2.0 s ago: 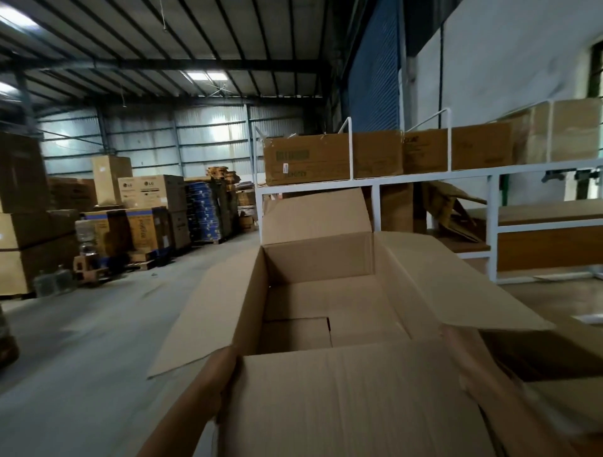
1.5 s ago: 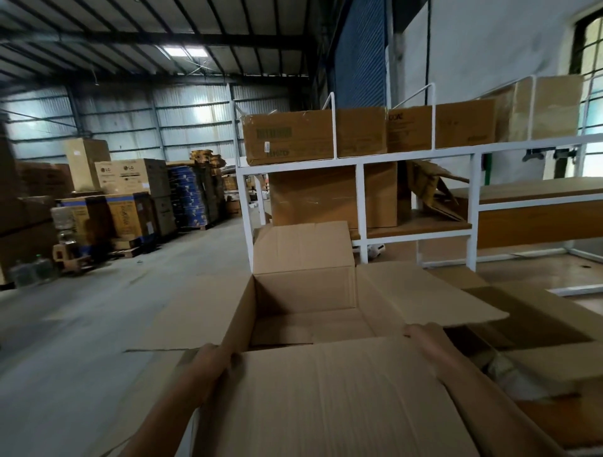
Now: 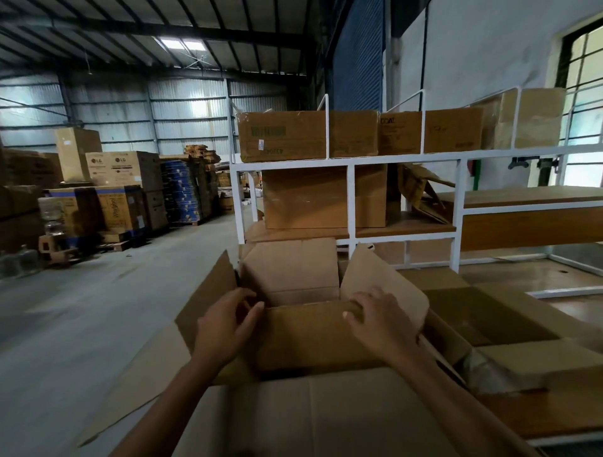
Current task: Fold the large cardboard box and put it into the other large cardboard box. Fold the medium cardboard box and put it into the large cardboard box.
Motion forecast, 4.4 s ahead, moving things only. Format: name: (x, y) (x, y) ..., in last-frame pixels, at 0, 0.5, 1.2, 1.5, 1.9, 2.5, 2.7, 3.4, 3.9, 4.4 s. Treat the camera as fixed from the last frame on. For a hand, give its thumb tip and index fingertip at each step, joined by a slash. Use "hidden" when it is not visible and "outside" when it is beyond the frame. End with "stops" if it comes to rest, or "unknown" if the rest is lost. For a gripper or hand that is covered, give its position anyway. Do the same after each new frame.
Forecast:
large cardboard box: (297, 316) (299, 322) (406, 327) stops
left hand: (262, 302)/(258, 304) (299, 307)/(282, 331) (541, 391)/(531, 376) outside outside outside outside outside outside outside
right hand: (346, 307)/(349, 294) (354, 331)/(354, 307) outside outside outside outside outside outside outside outside

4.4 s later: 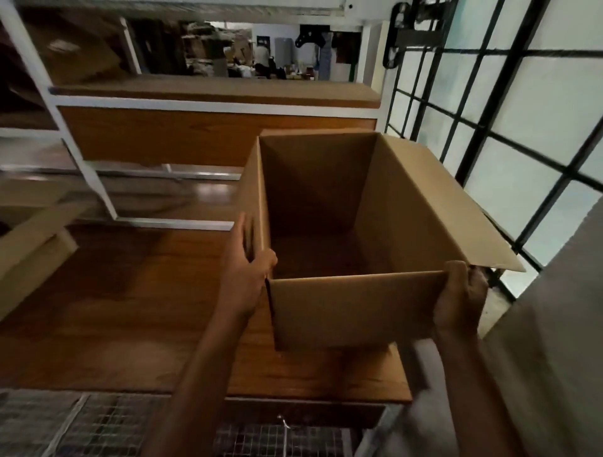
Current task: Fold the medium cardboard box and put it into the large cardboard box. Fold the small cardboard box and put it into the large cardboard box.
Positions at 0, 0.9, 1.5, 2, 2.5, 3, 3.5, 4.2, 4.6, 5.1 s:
medium cardboard box: (339, 245) hidden hidden hidden outside outside outside outside outside outside

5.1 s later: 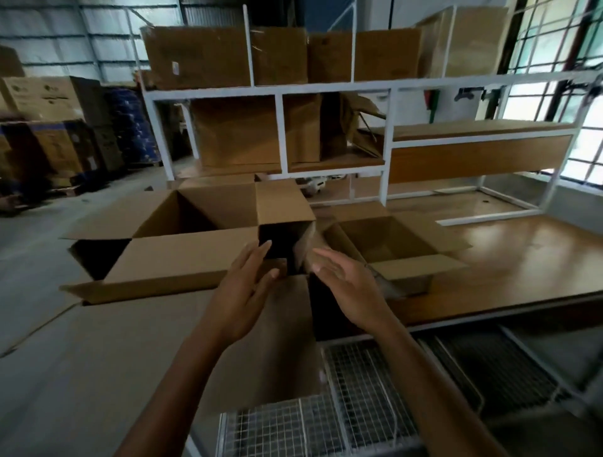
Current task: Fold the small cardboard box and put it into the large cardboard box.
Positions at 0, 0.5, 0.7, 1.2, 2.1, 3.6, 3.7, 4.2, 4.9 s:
small cardboard box: (386, 250) (386, 250) (386, 250) (386, 250) (411, 250) (275, 99) (253, 101) (194, 164) (190, 186)
left hand: (277, 269)/(271, 240) (436, 323)/(423, 301) (436, 309)/(421, 291) (389, 240)/(380, 235) (390, 257)/(364, 263) (220, 105)/(161, 112) (197, 113)/(140, 120) (128, 163)/(93, 168) (140, 204)/(97, 183)
right hand: (313, 264)/(311, 246) (505, 322)/(496, 304) (501, 317)/(489, 304) (455, 239)/(449, 239) (456, 253)/(463, 261) (329, 141)/(331, 150) (308, 144)/(310, 154) (240, 181)/(234, 189) (230, 199)/(235, 199)

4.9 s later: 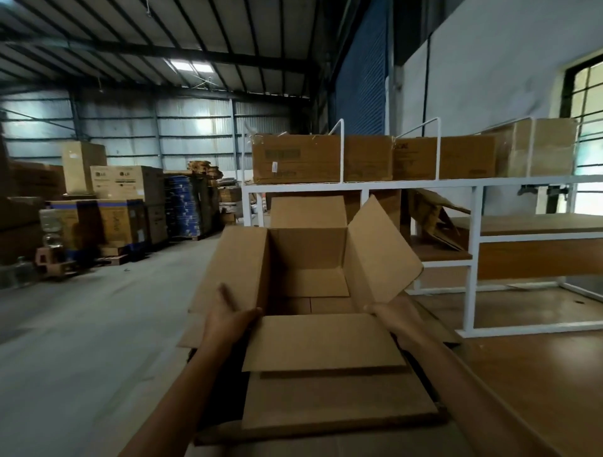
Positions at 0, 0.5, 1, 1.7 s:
small cardboard box: (309, 287) (316, 308) (317, 308) (325, 319)
left hand: (264, 309)/(218, 281) (257, 327)/(248, 321) (259, 272)/(266, 289) (324, 328)/(318, 335)
right hand: (365, 308)/(369, 308) (385, 330)/(385, 331) (394, 298)/(394, 286) (372, 343)/(367, 331)

